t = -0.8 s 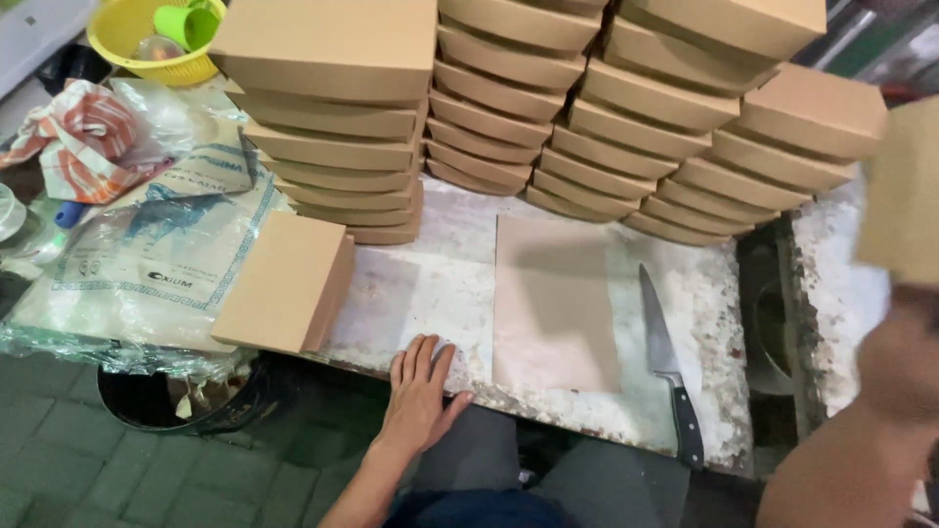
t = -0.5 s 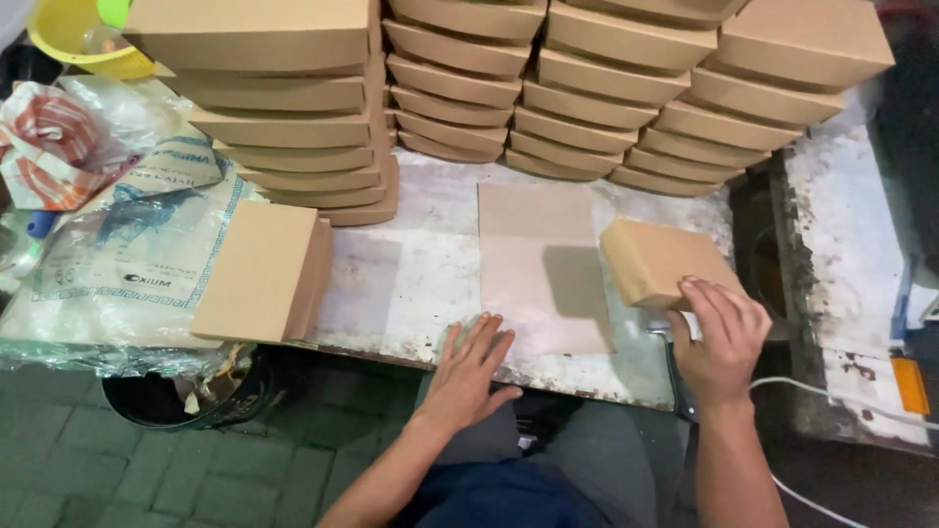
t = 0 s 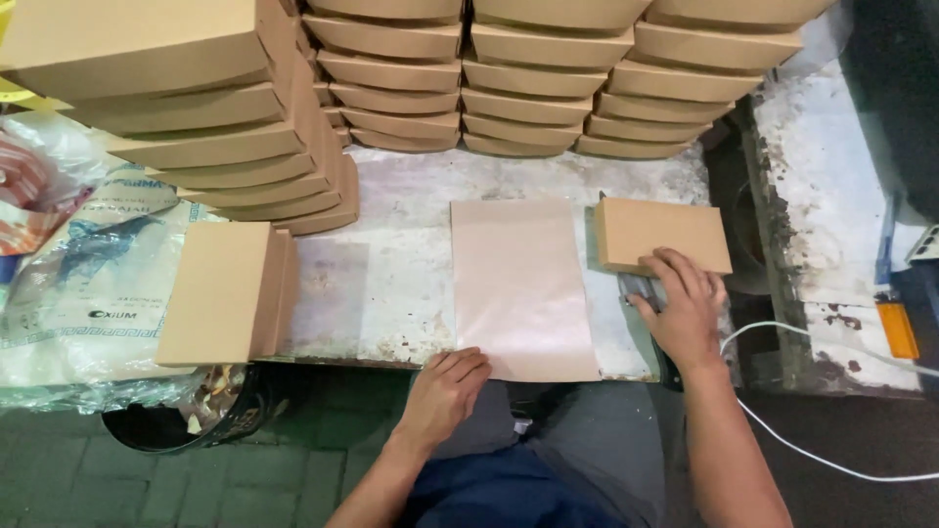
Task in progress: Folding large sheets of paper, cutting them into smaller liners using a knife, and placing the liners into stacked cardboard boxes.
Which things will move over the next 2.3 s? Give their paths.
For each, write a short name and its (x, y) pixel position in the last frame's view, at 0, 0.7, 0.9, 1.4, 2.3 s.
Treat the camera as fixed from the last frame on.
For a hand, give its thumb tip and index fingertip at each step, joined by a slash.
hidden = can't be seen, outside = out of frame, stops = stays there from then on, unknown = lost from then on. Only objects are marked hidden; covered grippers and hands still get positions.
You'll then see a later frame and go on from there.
left hand: (487, 378)/(492, 369) (494, 331)/(492, 330) (491, 331)/(489, 330) (494, 338)/(490, 304) (509, 348)/(507, 332)
right hand: (637, 294)/(647, 262) (571, 353)/(595, 315) (542, 356)/(550, 321) (534, 354)/(549, 318) (547, 357)/(555, 322)

